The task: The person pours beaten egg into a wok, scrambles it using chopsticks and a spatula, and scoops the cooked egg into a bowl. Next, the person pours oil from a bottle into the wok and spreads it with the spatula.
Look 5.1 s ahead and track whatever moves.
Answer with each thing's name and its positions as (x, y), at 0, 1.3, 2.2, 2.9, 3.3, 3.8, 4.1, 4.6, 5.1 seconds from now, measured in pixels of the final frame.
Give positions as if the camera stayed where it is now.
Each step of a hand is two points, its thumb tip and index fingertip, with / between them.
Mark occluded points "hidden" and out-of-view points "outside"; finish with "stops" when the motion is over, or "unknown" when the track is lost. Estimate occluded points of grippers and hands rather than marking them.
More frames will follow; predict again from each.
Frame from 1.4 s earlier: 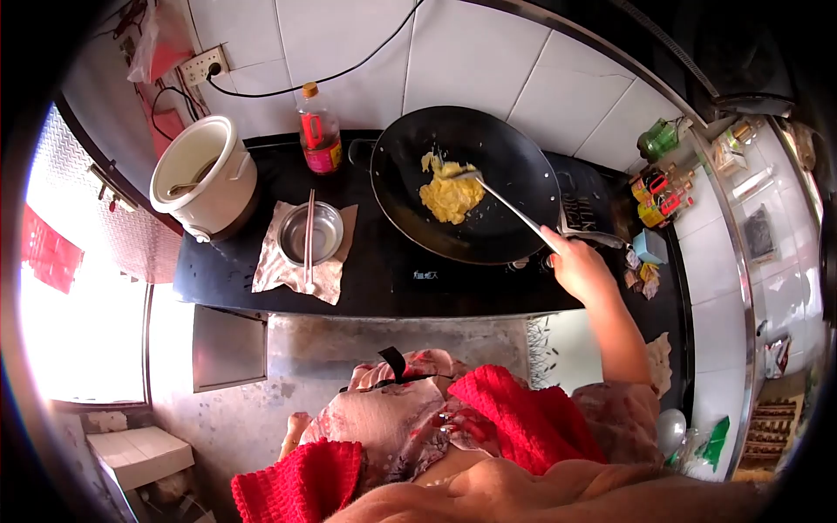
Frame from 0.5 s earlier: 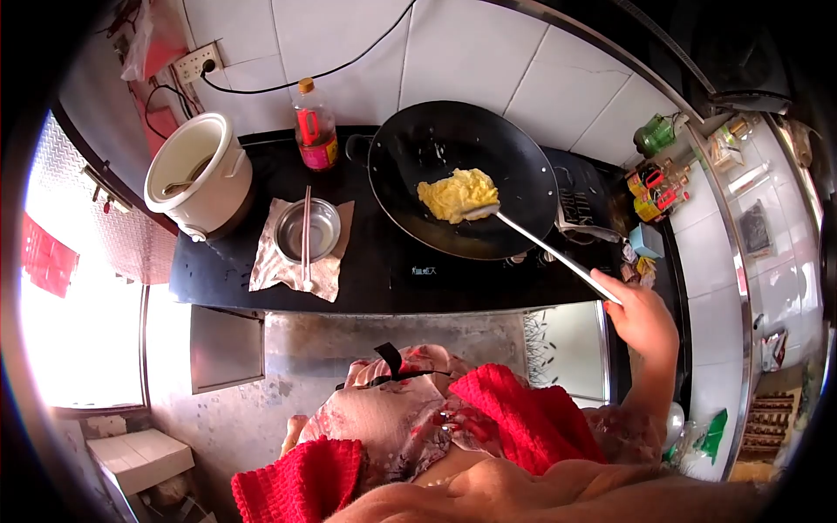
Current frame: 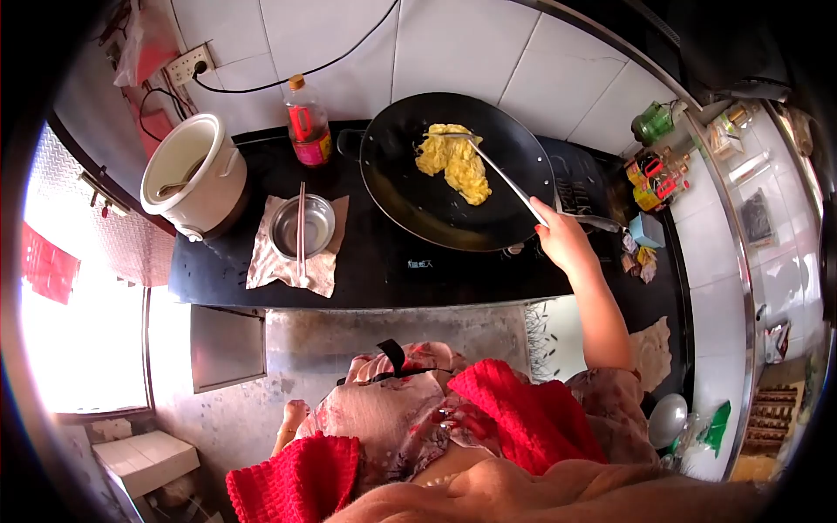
long metal spatula: (505, 178) (561, 202) (502, 206) (530, 232) (524, 231) (512, 240) (507, 234) (477, 198) (488, 205)
right hand: (541, 229)/(535, 201) (616, 217)/(604, 219) (546, 258)/(536, 248) (567, 287)/(535, 278) (560, 293)/(530, 285) (587, 309)/(573, 275) (570, 271)/(556, 260) (501, 233)/(488, 228) (529, 270)/(526, 236)

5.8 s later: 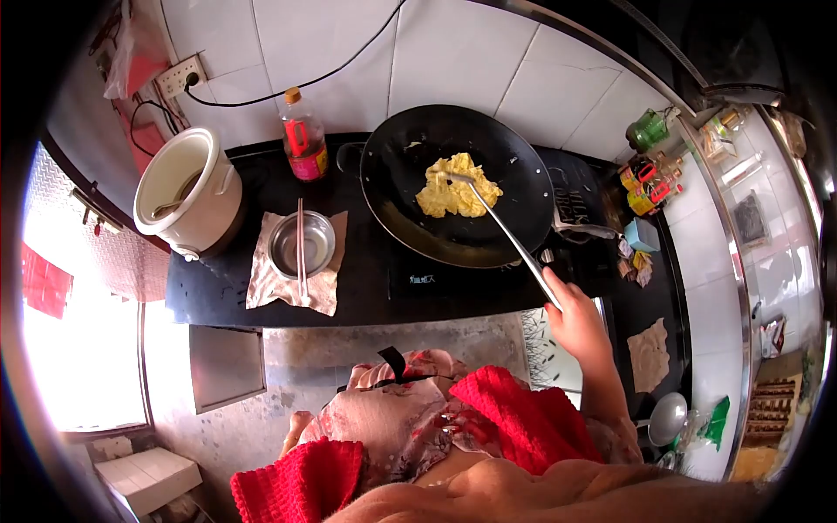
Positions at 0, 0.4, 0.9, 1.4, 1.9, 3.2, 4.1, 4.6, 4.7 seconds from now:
long metal spatula: (506, 230) (504, 222) (535, 208) (501, 196) (506, 220) (453, 257) (450, 227) (482, 227) (477, 223)
yellow scrambled egg: (456, 188) (460, 189) (463, 189) (461, 190) (459, 193) (462, 190) (516, 203) (542, 208) (533, 206)
left hand: (316, 418)/(313, 419) (316, 412)/(314, 413) (316, 411)/(311, 413) (317, 411)/(313, 413) (316, 418)/(313, 420) (384, 300)/(411, 293) (383, 280)/(399, 244) (424, 283)/(440, 250) (423, 281)/(434, 249)
right hand: (551, 307)/(549, 270) (540, 292)/(541, 257) (557, 281)/(565, 249) (529, 258)/(531, 227) (556, 287)/(550, 251) (454, 319)/(450, 276) unknown

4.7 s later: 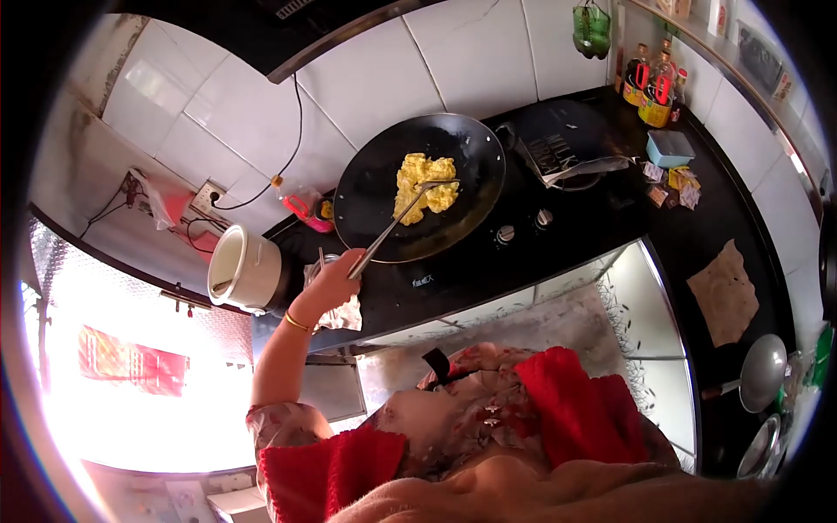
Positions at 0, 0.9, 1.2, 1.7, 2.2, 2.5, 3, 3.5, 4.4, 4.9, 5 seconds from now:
long metal spatula: (395, 221) (379, 204) (371, 222) (376, 201) (375, 200) (375, 220) (374, 208) (368, 228) (371, 225) (367, 229) (377, 211)
left hand: (357, 284)/(364, 256) (352, 257)/(355, 228) (333, 276)/(337, 242) (347, 254)/(350, 226) (348, 252)/(351, 224) (335, 271)/(343, 240) (342, 262)/(344, 235) (329, 280)/(337, 248) (331, 276)/(338, 246) (331, 275)/(337, 246) (341, 261)/(345, 232)

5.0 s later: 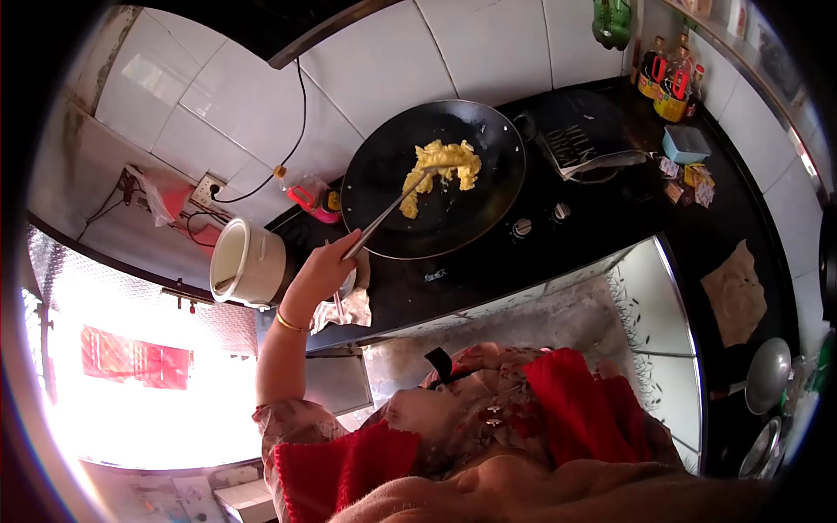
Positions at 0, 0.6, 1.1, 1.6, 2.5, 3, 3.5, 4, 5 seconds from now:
long metal spatula: (392, 207) (369, 229) (400, 194) (384, 218) (398, 204) (376, 240) (392, 187) (416, 229) (448, 221)
yellow scrambled egg: (439, 167) (439, 187) (429, 175) (436, 189) (449, 170) (440, 186) (435, 158) (448, 185) (389, 204)
left hand: (354, 262)/(358, 230) (318, 290)/(328, 252) (368, 246)/(371, 215) (333, 279)/(338, 245) (364, 255)/(367, 227) (315, 300)/(325, 266) (370, 236)/(368, 209) (402, 303)/(392, 267) (354, 388)/(362, 384)
right hand: (598, 372)/(601, 374) (597, 378)/(602, 376) (591, 371)/(593, 369) (594, 376)/(599, 375) (594, 372)/(598, 372) (597, 370)/(599, 372) (593, 371)/(598, 370) (564, 304)/(551, 296) (515, 258)/(486, 225)

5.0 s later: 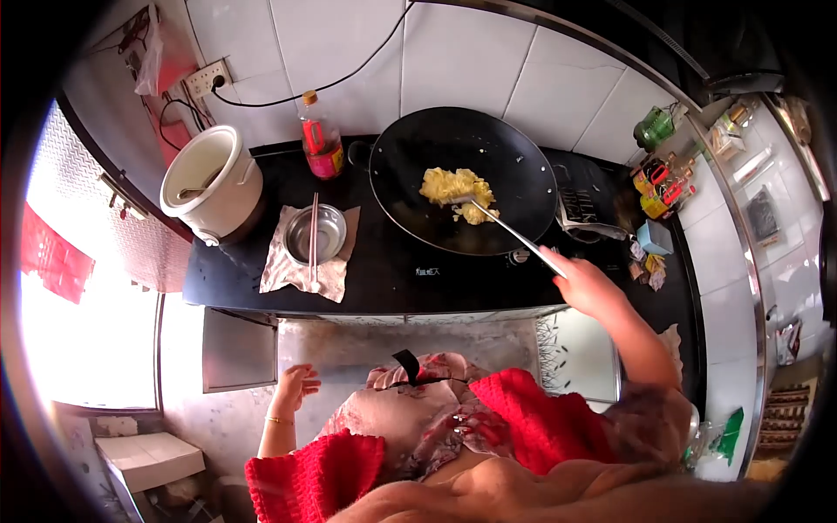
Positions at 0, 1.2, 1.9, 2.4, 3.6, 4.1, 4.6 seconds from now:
long metal spatula: (510, 230) (522, 228) (488, 217) (496, 215) (491, 206) (508, 223) (498, 218)
pair of chopsticks: (314, 242) (312, 241) (311, 236) (280, 256) stops
yellow scrambled egg: (456, 190) (432, 191) (430, 176) (438, 174) (448, 171) (440, 183) (436, 184)
left hand: (305, 369)/(312, 366) (304, 292)/(307, 285) (311, 273)/(318, 273) (284, 297)/(289, 296) (269, 337)/(266, 326) (302, 397)/(306, 394) (301, 401)/(306, 402)
right hand: (559, 282)/(546, 247) (585, 297)/(573, 253) (534, 273)/(526, 240) (536, 272)/(532, 240) (524, 259)/(518, 227) (556, 279)/(547, 246) (547, 272)/(537, 238)

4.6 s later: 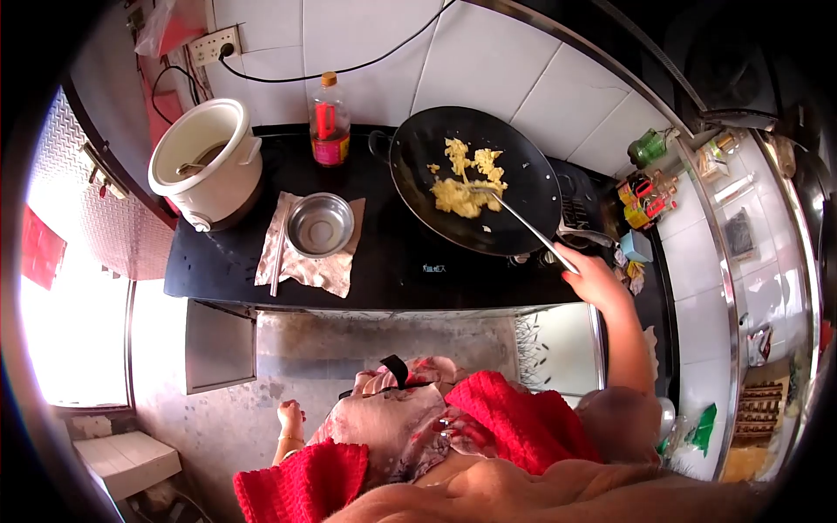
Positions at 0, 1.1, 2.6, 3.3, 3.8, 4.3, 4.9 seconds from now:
long metal spatula: (524, 222) (525, 228) (553, 192) (551, 161) (561, 191) (524, 221) (568, 232)
yellow scrambled egg: (467, 184) (473, 185) (485, 167) (481, 173) (485, 192) (484, 193) (478, 194)
left hand: (294, 403)/(300, 404) (299, 410)/(303, 409) (331, 412)/(330, 413) (346, 424)/(342, 424) (342, 425)/(339, 425) (336, 420)/(337, 421) (331, 426)/(326, 426)
right hand: (567, 274)/(560, 242) (569, 280)/(560, 249) (607, 230)/(590, 210) (588, 198)/(578, 175) (621, 238)/(611, 210) (597, 262)/(578, 236) (624, 289)/(612, 259)

